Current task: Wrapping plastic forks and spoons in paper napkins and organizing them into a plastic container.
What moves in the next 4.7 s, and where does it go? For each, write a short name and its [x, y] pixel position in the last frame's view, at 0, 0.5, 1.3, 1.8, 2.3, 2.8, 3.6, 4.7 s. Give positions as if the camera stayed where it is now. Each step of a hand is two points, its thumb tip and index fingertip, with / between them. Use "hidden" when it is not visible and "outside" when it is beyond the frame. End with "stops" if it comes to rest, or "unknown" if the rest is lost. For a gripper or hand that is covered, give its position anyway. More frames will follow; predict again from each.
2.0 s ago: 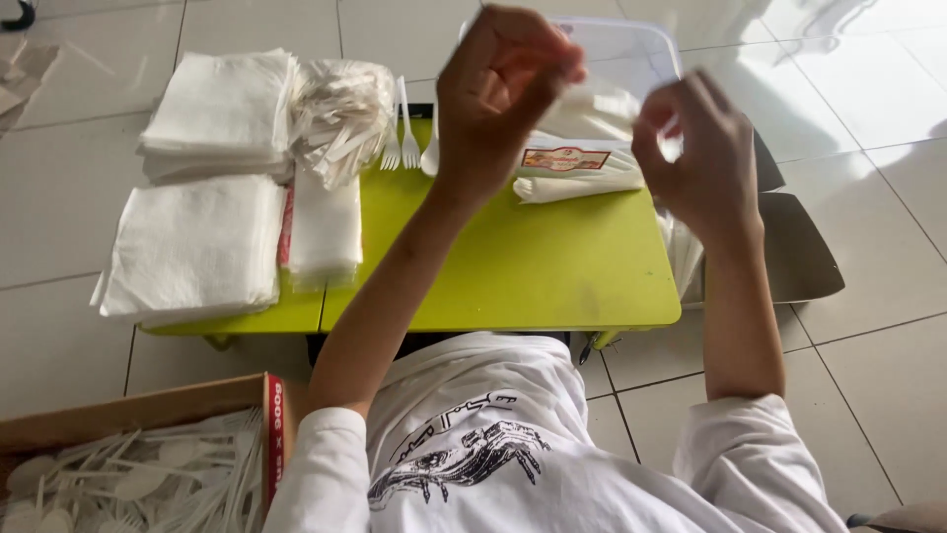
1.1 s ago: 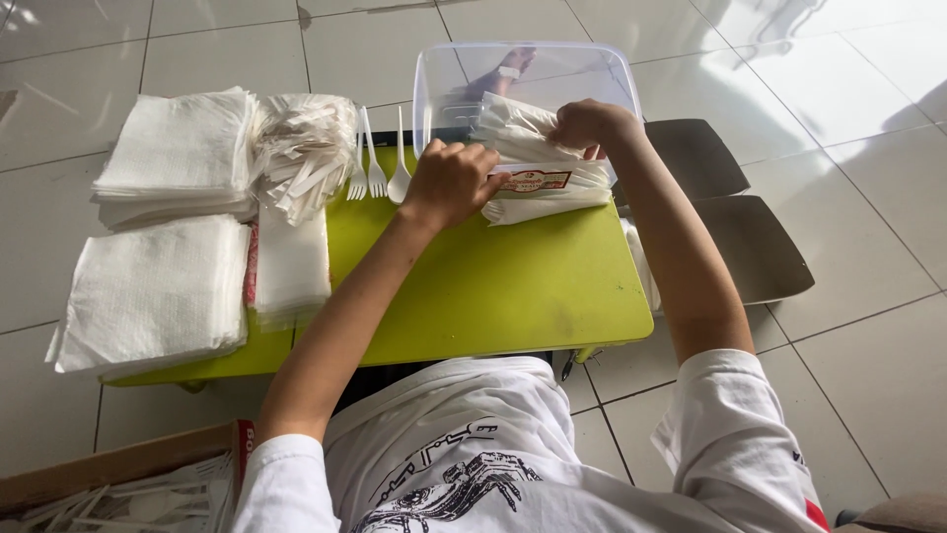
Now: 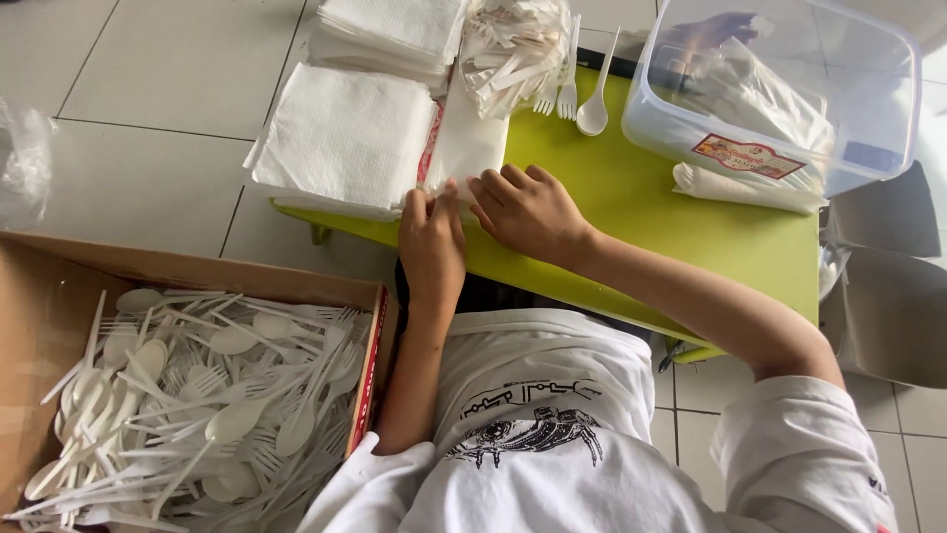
napkin-wrapped cutlery set: [744, 190] [744, 190] [737, 183] [727, 192] [698, 239] [689, 252] [657, 245] [641, 249]
clear plastic sleeve: [465, 155] [459, 172] [614, 280] [595, 266] [577, 284] [589, 288] [571, 296] [569, 291]
left hand: [449, 201]/[451, 186] [453, 221]/[453, 218] [626, 237]/[636, 223] [602, 232]/[609, 230] [609, 230]/[641, 219] [634, 243]/[640, 242] [586, 215]/[590, 199] [581, 233]/[600, 211]
right hand: [476, 201]/[479, 187] [470, 218]/[473, 217] [785, 208]/[783, 179] [759, 206]/[760, 197] [732, 253]/[721, 244] [723, 259]/[711, 242] [697, 280]/[701, 254] [690, 275]/[691, 260]

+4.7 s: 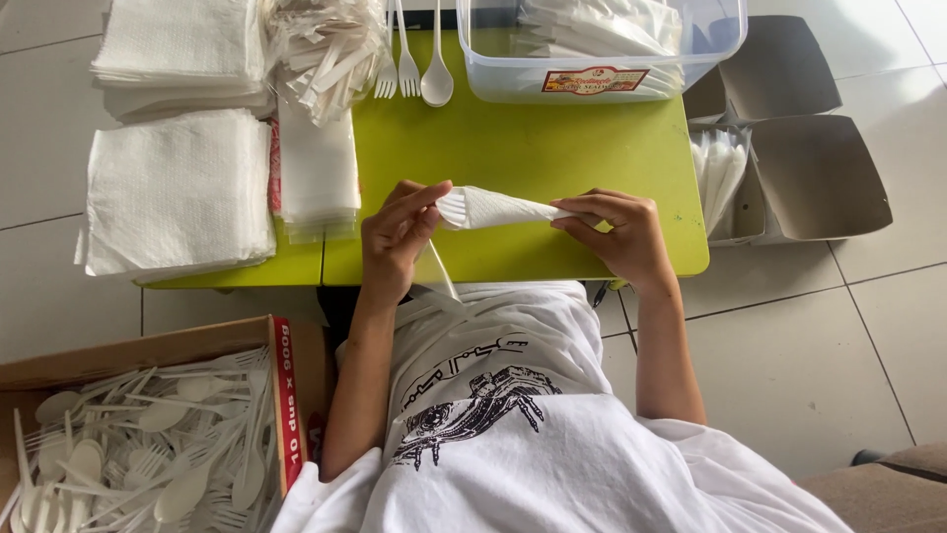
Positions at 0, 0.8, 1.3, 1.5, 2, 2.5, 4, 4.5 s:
napkin-wrapped cutlery set: [506, 210] [495, 208] [497, 205] [500, 200] [548, 154] [613, 178] [621, 175] [594, 177]
clear plastic sleeve: [440, 277] [434, 268] [429, 275] [429, 282] [435, 281] [460, 268] [459, 285] [460, 286]
left hand: [437, 213]/[445, 187] [422, 191]/[420, 181] [427, 204]/[433, 188] [447, 216]/[442, 186] [432, 228]/[463, 199] [470, 227]/[462, 192] [478, 239]/[474, 207] [479, 235]/[480, 219]
right hand: [560, 221]/[555, 208] [551, 230]/[549, 206] [551, 209]/[555, 205] [555, 206]/[558, 202] [572, 194]/[570, 186] [532, 208]/[535, 196] [542, 209]/[546, 193] [516, 222]/[521, 211]

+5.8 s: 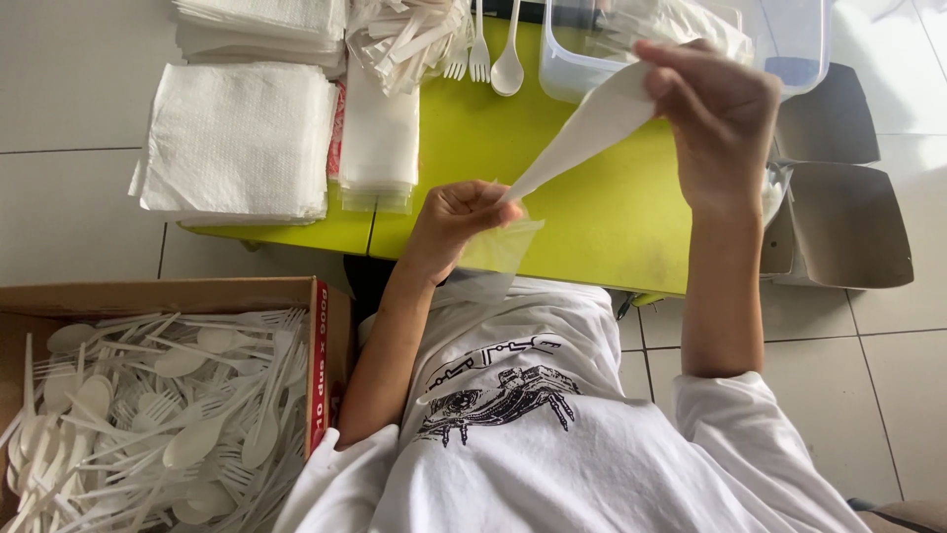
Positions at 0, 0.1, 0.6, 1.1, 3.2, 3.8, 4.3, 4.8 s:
napkin-wrapped cutlery set: [592, 129] [570, 135] [512, 214] [559, 148] hidden hidden hidden hidden
clear plastic sleeve: [496, 255] [495, 252] [528, 230] [581, 139] hidden hidden hidden hidden
left hand: [509, 210]/[513, 202] [510, 208]/[514, 202] [529, 199]/[526, 175] [536, 92]/[530, 75] [440, 114]/[436, 81] [371, 164]/[373, 130] [314, 171]/[287, 150] [281, 177]/[177, 187]
right hand: [649, 77]/[643, 54] [608, 99]/[607, 74] [527, 154]/[527, 142] [598, 177]/[593, 144] unknown

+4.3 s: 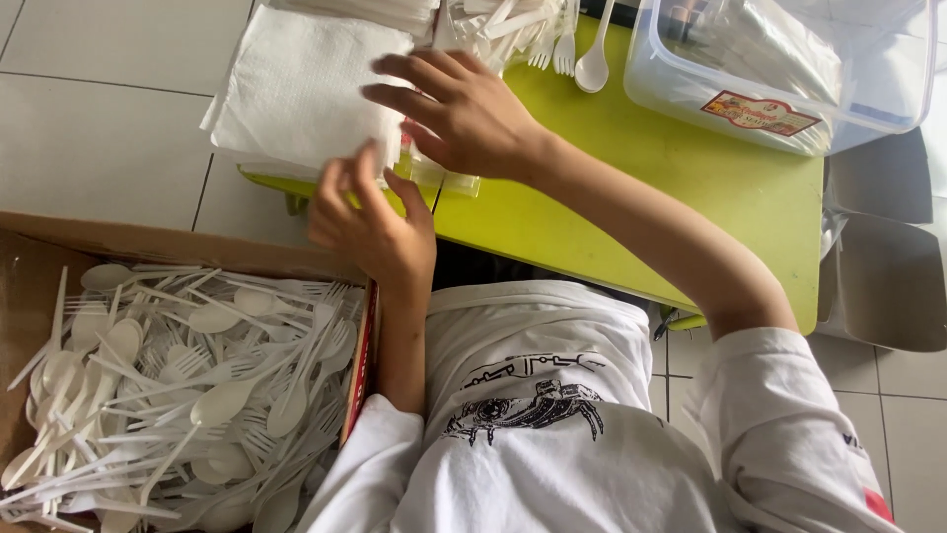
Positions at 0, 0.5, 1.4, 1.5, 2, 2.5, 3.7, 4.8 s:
white paper napkin: [308, 86] [308, 86] [333, 98] [331, 98] [325, 100] [317, 112] [635, 223] [655, 203]
left hand: [390, 171]/[370, 148] [361, 176]/[258, 172] [364, 183]/[274, 164] [365, 185]/[274, 163] [367, 181]/[284, 158] [358, 185]/[284, 166] [599, 253]/[580, 234] [609, 235]/[592, 193]
right hand: [399, 127]/[369, 96] [302, 134]/[299, 75] [284, 136]/[207, 111] [282, 132]/[207, 108] [280, 118]/[222, 97] [306, 90]/[290, 100] [656, 152]/[703, 92] [579, 96]/[571, 67]

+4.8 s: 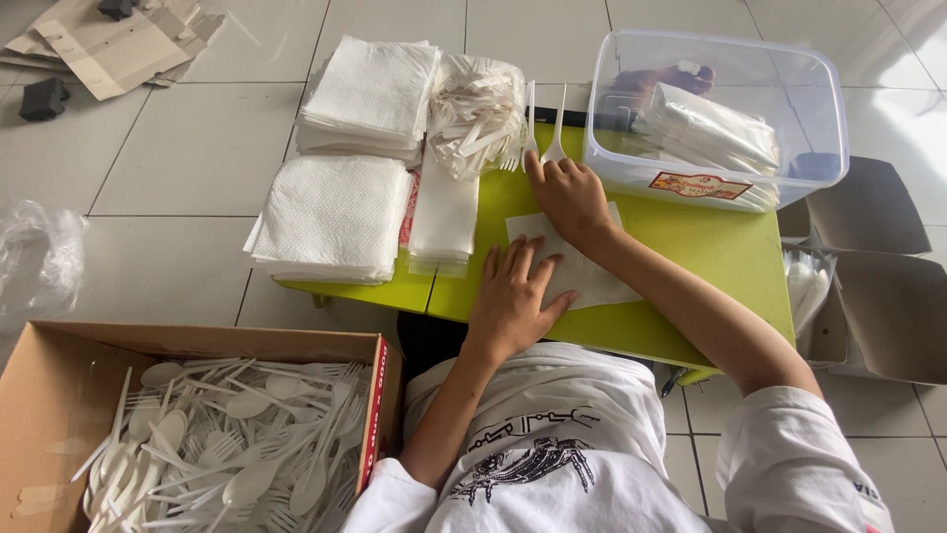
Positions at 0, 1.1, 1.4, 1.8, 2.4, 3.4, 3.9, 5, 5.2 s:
white plastic spoon: [556, 136] [490, 258] [486, 250] [485, 251] [487, 255] [501, 281] [509, 257] [518, 275] [514, 277]
white plastic fork: hidden hidden hidden hidden hidden [560, 242] [532, 236] [540, 286] [532, 297]
left hand: [577, 293]/[560, 258] [505, 256]/[499, 239] [499, 252]/[480, 237] [498, 253]/[479, 235] [501, 256]/[483, 238] [523, 274]/[523, 270] [540, 261]/[525, 243] [482, 231]/[500, 205] [474, 233]/[504, 212]
right hand: [546, 178]/[534, 157] [483, 246]/[475, 247] [514, 188]/[514, 165] [511, 171]/[514, 173] [511, 163]/[511, 167] [543, 239]/[530, 229] [560, 252]/[547, 245] [543, 281]/[532, 263] [529, 307]/[527, 295]

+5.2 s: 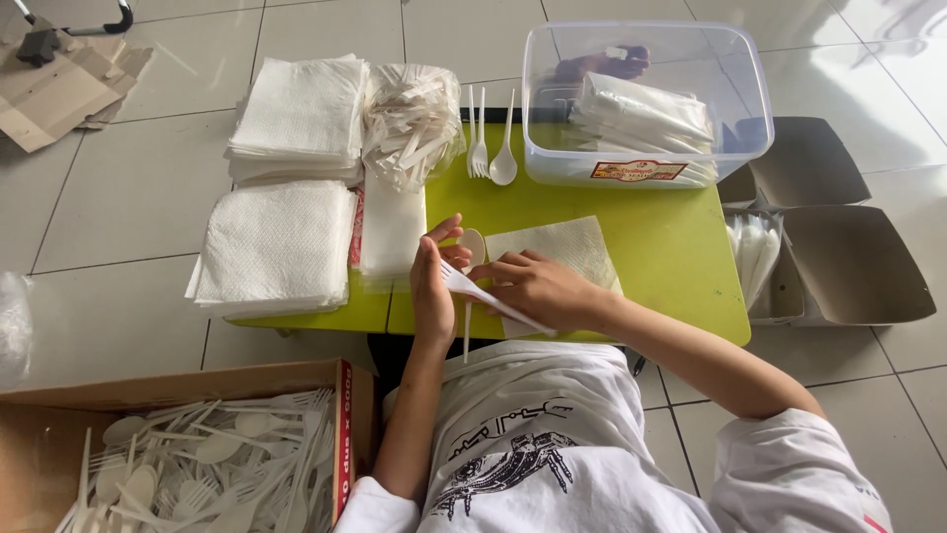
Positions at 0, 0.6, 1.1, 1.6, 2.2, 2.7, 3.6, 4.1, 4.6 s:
white plastic spoon: [469, 281] [490, 278] [483, 266] [488, 261] [486, 278] [480, 278] [456, 295] [459, 304] [461, 308]
white plastic fork: [490, 299] [488, 301] [505, 323] [509, 315] [509, 310] [509, 312] [459, 294] [460, 301] [470, 308]
left hand: [421, 243]/[451, 217] [414, 241]/[454, 217] [442, 249]/[485, 234] [445, 268]/[460, 211] [441, 267]/[437, 210] [444, 262]/[435, 213] [423, 274]/[435, 295] [410, 280]/[443, 301] [408, 284]/[413, 316]
right hand: [487, 309]/[484, 297] [495, 288]/[502, 295] [497, 303]/[487, 284] [499, 280]/[497, 281] [496, 284]/[489, 316] [496, 289]/[484, 318] [484, 297]/[496, 312] [491, 303]/[480, 307] [496, 314]/[485, 318]

